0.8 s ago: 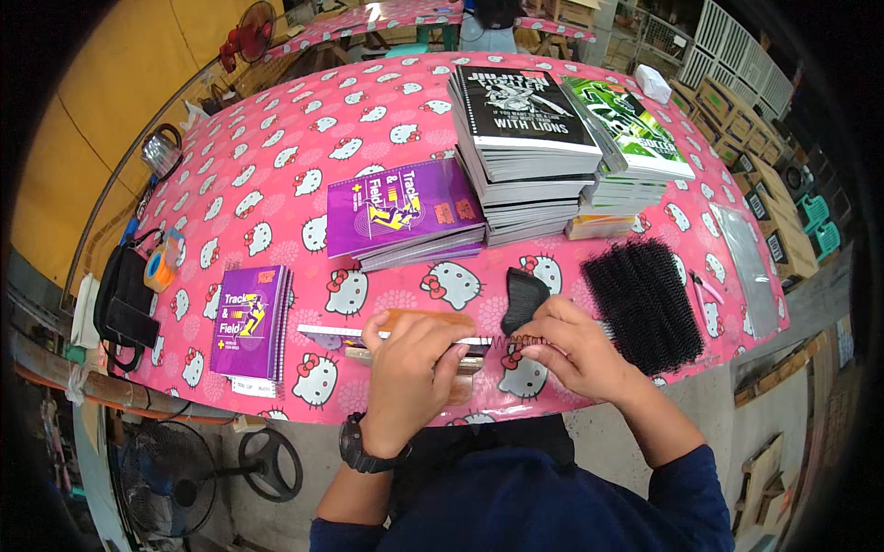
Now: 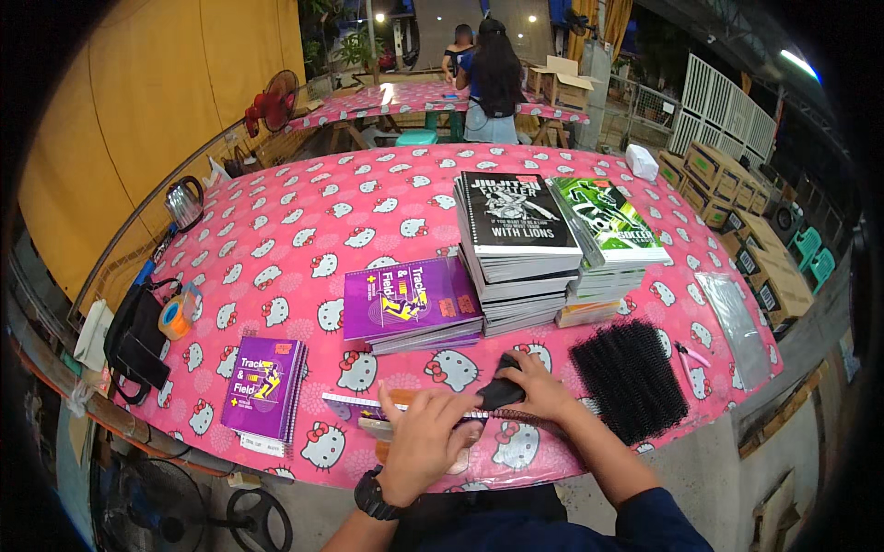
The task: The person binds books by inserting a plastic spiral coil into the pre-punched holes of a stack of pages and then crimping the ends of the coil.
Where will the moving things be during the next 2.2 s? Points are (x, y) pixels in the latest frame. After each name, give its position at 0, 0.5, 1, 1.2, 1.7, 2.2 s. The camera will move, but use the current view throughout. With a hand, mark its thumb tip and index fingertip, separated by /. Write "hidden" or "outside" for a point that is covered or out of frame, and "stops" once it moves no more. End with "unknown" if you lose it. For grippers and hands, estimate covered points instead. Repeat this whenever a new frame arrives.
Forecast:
purple punched notebook: (403, 410) (407, 411) (410, 413) (410, 411) (415, 416) (424, 417)
black spiral coil: (532, 418) (539, 430) (523, 413) (517, 413) (513, 421) (513, 422)
black rubber grip pad: (503, 386) (527, 405) (496, 388) (488, 387) (474, 384) (474, 379)
left hand: (474, 423)/(476, 409) (476, 423)/(472, 410) (451, 424)/(439, 410) (449, 424)/(438, 409) (438, 424)/(416, 383) (393, 411)/(356, 378)
right hand: (503, 414)/(498, 376) (565, 396)/(511, 398) (512, 398)/(495, 392) (512, 391)/(486, 391) (481, 393)/(462, 387) (486, 390)/(465, 384)

